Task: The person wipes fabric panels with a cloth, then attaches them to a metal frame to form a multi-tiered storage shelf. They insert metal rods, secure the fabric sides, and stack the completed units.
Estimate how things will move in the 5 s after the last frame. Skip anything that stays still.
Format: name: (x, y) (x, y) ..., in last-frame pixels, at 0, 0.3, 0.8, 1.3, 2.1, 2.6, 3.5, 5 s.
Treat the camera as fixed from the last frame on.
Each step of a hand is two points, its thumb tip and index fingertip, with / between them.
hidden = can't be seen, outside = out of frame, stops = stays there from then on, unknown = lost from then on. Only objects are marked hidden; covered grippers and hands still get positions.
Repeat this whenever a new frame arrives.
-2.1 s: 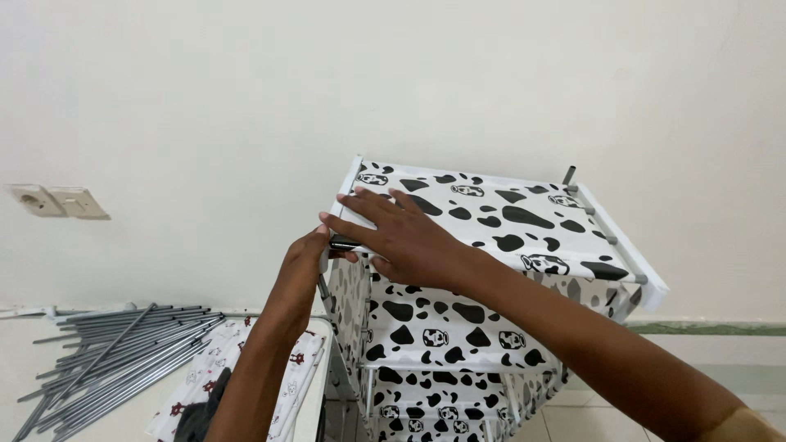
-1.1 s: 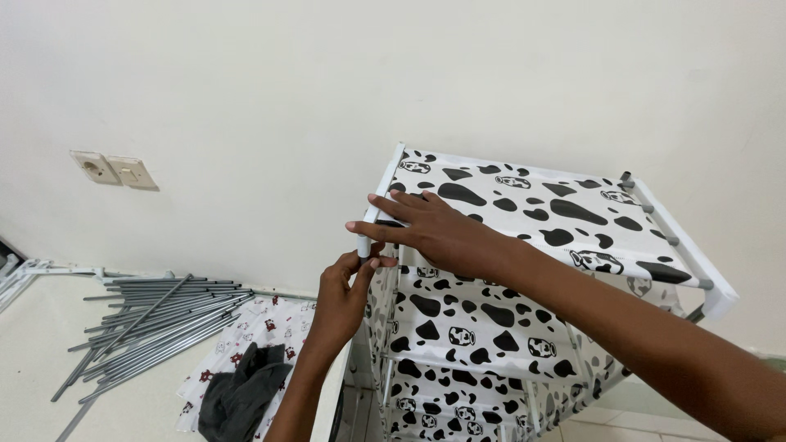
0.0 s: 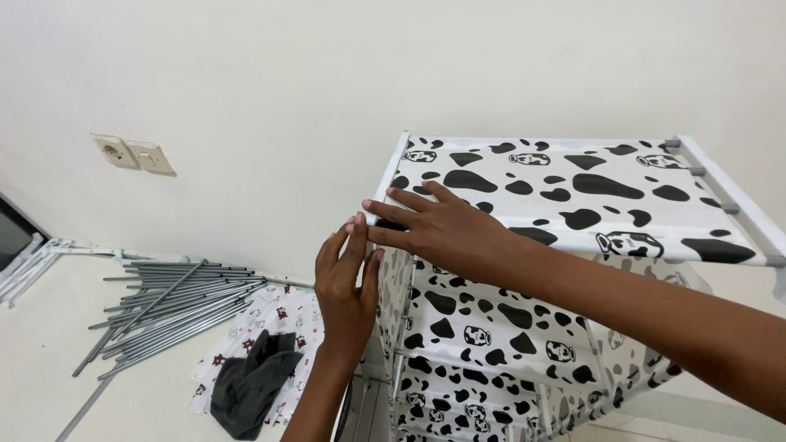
cow-print fabric shelf panel with white end bars: (565, 196) (563, 207) (545, 203) (551, 198) (561, 194) (554, 194) (546, 196) (606, 226)
cow-print multi-tier storage rack: (497, 344) (502, 347) (487, 344) (525, 353) (566, 349) (561, 350) (547, 340) (516, 381)
left hand: (377, 250)/(360, 215) (373, 255)/(361, 220) (389, 267)/(376, 235) (495, 280)/(490, 247) outside (782, 302)/outside (559, 239)/(580, 248) (551, 163)/(554, 183)
right hand: (422, 245)/(366, 230) (424, 251)/(362, 231) (434, 233)/(364, 227) (707, 215)/(715, 171) (783, 314)/(767, 300) (781, 316)/(765, 306) (719, 167)/(671, 175) (666, 408)/(648, 402)

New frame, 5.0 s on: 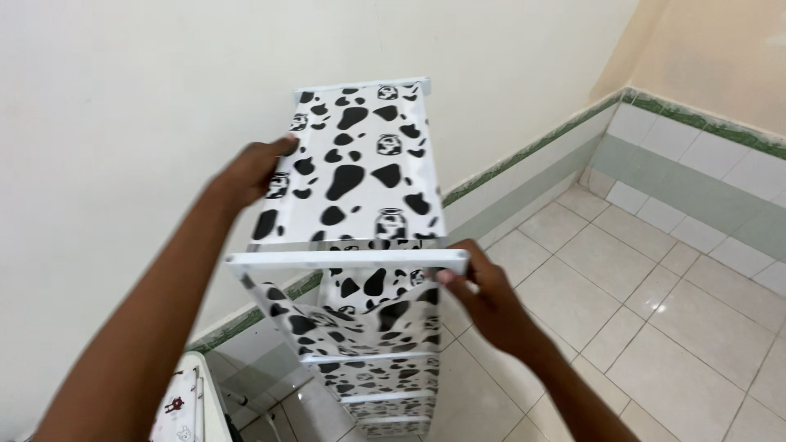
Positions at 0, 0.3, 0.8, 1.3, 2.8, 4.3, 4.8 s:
cow-print fabric shelf panel with white end bars: (356, 166) (313, 169) (343, 167) (301, 149) (253, 155) (256, 150) (269, 164)
cow-print multi-tier storage rack: (368, 325) (341, 334) (345, 341) (347, 320) (283, 317) (272, 326) (306, 323)
left hand: (292, 136)/(307, 153) (163, 184)/(170, 170) (238, 243)/(191, 227) (275, 334)/(221, 295) (156, 318)/(113, 293) (100, 283)/(117, 264) (363, 218)/(365, 168)
right hand: (453, 266)/(445, 270) (392, 280)/(386, 275) (348, 301)/(332, 305) (222, 265)/(231, 217) (127, 251)/(49, 258) (141, 252)/(45, 243) (439, 186)/(467, 156)

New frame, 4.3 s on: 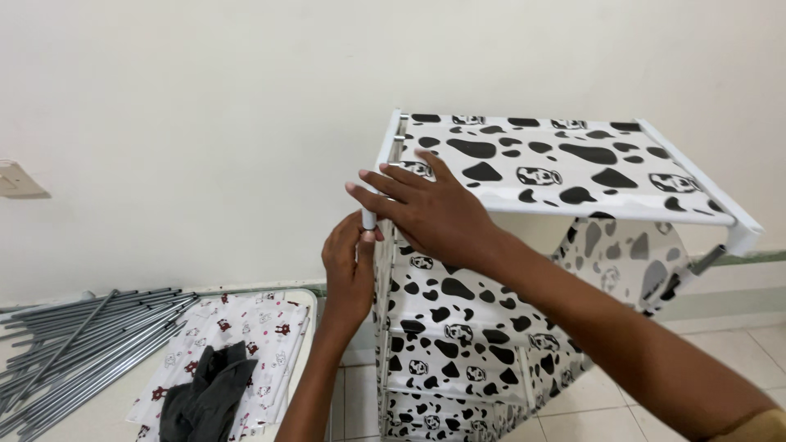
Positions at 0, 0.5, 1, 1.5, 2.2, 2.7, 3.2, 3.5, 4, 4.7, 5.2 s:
cow-print fabric shelf panel with white end bars: (547, 162) (565, 181) (541, 194) (544, 188) (537, 188) (553, 190) (543, 191) (552, 174) (547, 167) (532, 165) (532, 165)
cow-print multi-tier storage rack: (473, 325) (544, 349) (588, 349) (593, 352) (584, 350) (558, 352) (520, 370) (506, 345) (503, 329) (488, 327) (488, 327)
dark grey cleaning cloth: (209, 393) (209, 393) (209, 393) (209, 393) (209, 393) (209, 393) (209, 393) (209, 393) (209, 393) (209, 393) (202, 427)
left hand: (369, 229)/(376, 218) (644, 268)/(682, 218) outside/(784, 272) outside/(783, 269) outside/(774, 274) outside (713, 302)/(755, 239) (437, 279)/(372, 236) (401, 303)/(386, 274) (377, 383)/(340, 355) outside
right hand: (401, 216)/(356, 186) (752, 266)/outside (736, 301)/(742, 287) (748, 299)/(745, 286) (740, 299)/(739, 296) (726, 306)/(732, 287) (685, 310)/(677, 308) (669, 298)/(650, 297) (649, 276)/(634, 282) (613, 318)/(699, 320) (340, 413)/(334, 380)

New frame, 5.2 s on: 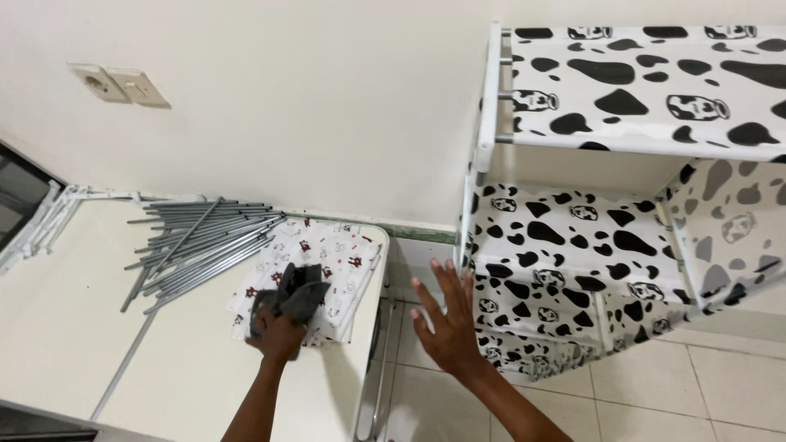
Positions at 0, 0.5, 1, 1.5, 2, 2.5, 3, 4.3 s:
dark grey cleaning cloth: (290, 301) hidden outside (645, 132) (621, 142) outside outside outside
left hand: (306, 331)/(295, 315) (344, 256)/(333, 248) (547, 107)/(502, 48) (519, 119)/(496, 73) (524, 131)/(509, 81) (519, 120)/(504, 80) (508, 111)/(500, 64) outside
right hand: (417, 310)/(418, 280) (361, 337)/(394, 255) outside (654, 37)/(653, 34) (607, 61)/(599, 40) (721, 105)/(725, 59) outside outside

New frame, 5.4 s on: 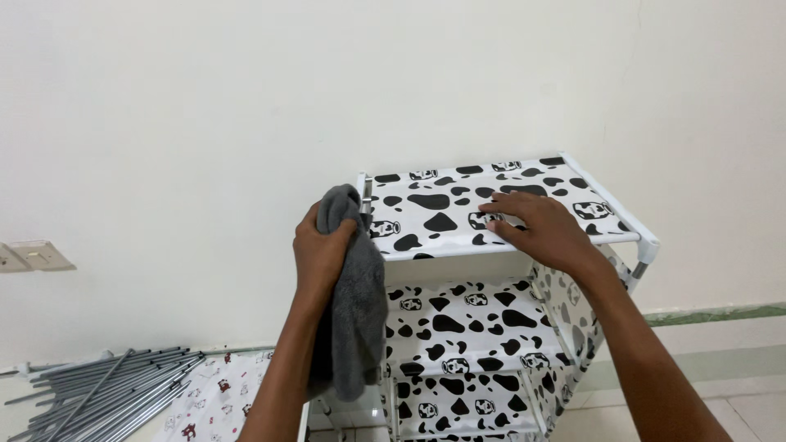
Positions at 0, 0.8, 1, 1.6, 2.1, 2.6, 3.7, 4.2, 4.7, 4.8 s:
dark grey cleaning cloth: (350, 295) (388, 298) (378, 245) (381, 353) (428, 375) (521, 362) (612, 291) (608, 341) (590, 369) (558, 340)
left hand: (348, 222)/(335, 201) (382, 259)/(384, 268) (375, 227)/(377, 225) (388, 368)/(382, 362) (416, 316)/(421, 285) (526, 304)/(528, 294) (634, 261)/(638, 223) (641, 246)/(638, 225) (626, 252)/(639, 217) (565, 273)/(561, 235)
right hand: (489, 225)/(485, 210) (501, 214)/(507, 199) (505, 218)/(510, 203) (497, 221)/(502, 205) (479, 228)/(480, 216) (502, 228)/(493, 216) (640, 274)/(647, 253) (614, 312)/(600, 296) (572, 392)/(575, 371) (559, 389)/(560, 363)

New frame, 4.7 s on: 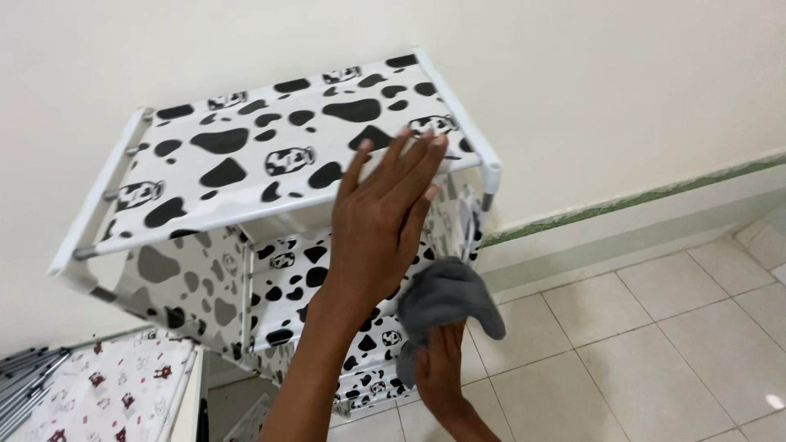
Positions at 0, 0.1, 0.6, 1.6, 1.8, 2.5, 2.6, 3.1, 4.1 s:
dark grey cleaning cloth: (445, 307) (416, 282) (307, 317) (328, 367) (315, 375) (327, 360) (356, 344) (387, 327) (425, 355)
left hand: (419, 190)/(426, 144) (355, 223)/(329, 177) (233, 346)/(236, 335) (302, 394)/(287, 374) (304, 389)/(297, 371) (300, 379)/(303, 380) (299, 379)/(303, 383) (295, 381)/(297, 380) (308, 386)/(282, 389)
right hand: (427, 333)/(429, 312) (416, 331)/(417, 305) (291, 363)/(284, 344) (329, 338)/(332, 333) (308, 357)/(312, 350) (315, 345)/(316, 328) (340, 329)/(344, 314) (367, 316)/(378, 301) (433, 352)/(437, 342)

